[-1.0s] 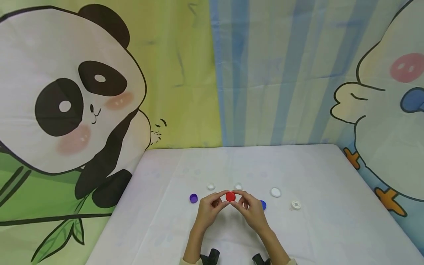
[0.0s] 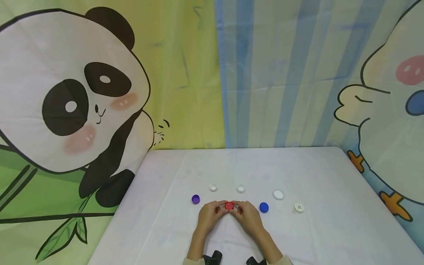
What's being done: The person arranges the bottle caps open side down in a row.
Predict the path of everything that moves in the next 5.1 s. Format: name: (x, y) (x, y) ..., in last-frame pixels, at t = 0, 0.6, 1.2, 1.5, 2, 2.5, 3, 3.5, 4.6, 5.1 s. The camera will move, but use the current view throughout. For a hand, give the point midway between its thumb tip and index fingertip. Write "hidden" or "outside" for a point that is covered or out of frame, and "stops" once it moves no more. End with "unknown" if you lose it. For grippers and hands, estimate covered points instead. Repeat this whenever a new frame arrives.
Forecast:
purple bottle cap: (195, 199) (195, 199) (195, 199) (195, 199) (195, 199) (196, 198) (198, 199) (210, 191) (239, 203) (241, 206)
left hand: (226, 207) (225, 207) (189, 196) (186, 196) (189, 198) (191, 200) (193, 201) (204, 194) (233, 204) (236, 207)
right hand: (229, 208) (230, 206) (218, 201) (205, 202) (198, 202) (196, 200) (198, 200) (210, 193) (241, 206) (243, 209)

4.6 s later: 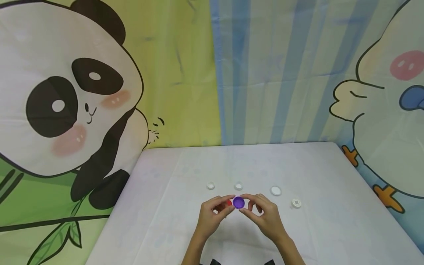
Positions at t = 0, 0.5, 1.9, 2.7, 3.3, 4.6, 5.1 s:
purple bottle cap: (239, 202) (240, 205) (244, 207) (245, 208) (239, 206) (205, 201) (204, 202)
left hand: (232, 203) (235, 206) (238, 209) (239, 210) (234, 209) (200, 203) (199, 204)
right hand: (240, 205) (242, 208) (246, 208) (246, 209) (240, 209) (205, 203) (204, 203)

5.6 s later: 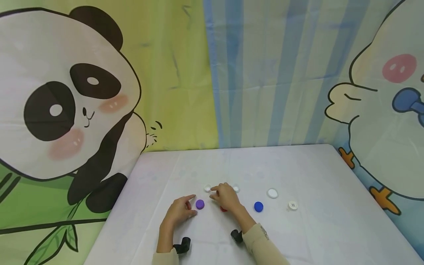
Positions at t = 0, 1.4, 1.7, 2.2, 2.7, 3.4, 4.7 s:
white bottle cap with blue logo: (207, 189) (212, 186) (217, 184) (228, 196) (232, 200) (233, 204) (237, 206)
left hand: (194, 204) (209, 189) (214, 186) (225, 197) (229, 202) (228, 205) (233, 207)
right hand: (208, 194) (212, 188) (218, 185) (230, 197) (234, 203) (234, 206) (239, 208)

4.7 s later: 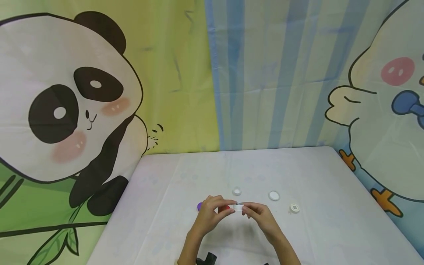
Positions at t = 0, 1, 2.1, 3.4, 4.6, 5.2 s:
white bottle cap with blue logo: (239, 208) (239, 204) (218, 187) (215, 192) stops
left hand: (234, 209) (234, 208) (215, 189) (220, 183) (235, 187) (236, 198)
right hand: (240, 210) (240, 207) (218, 189) (230, 181) (239, 188) (242, 198)

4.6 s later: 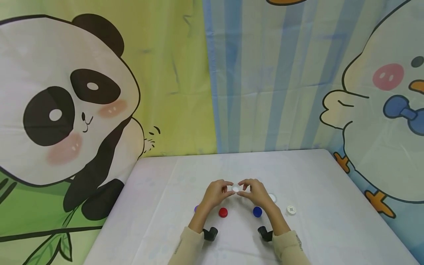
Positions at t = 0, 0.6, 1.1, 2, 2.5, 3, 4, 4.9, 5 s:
small white bottle cap: (236, 188) (238, 197) (239, 206) (240, 209) (240, 209) (240, 208) (241, 212) stops
left hand: (233, 189) (234, 200) (235, 208) (235, 209) (235, 210) (234, 209) (237, 214) stops
right hand: (236, 190) (239, 200) (242, 209) (242, 212) (242, 212) (242, 211) (243, 212) stops

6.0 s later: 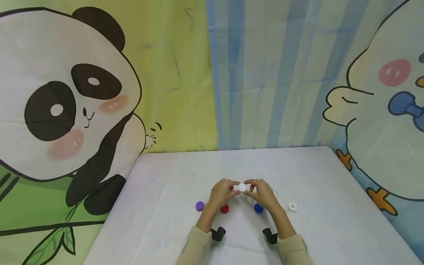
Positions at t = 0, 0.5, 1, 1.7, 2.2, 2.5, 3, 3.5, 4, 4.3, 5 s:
wide white bottle cap: (275, 194) (275, 194) (275, 194) (275, 194) (271, 195) (270, 194) (270, 189) (263, 195) (260, 200) (259, 200) (256, 202)
left hand: (239, 189) (237, 194) (238, 195) (265, 193) (268, 195) (268, 194) (266, 190) (260, 197) (257, 202) stops
right hand: (242, 189) (240, 194) (242, 196) (273, 190) (275, 197) (274, 196) (272, 192) (267, 198) (263, 203) (263, 204) (261, 205)

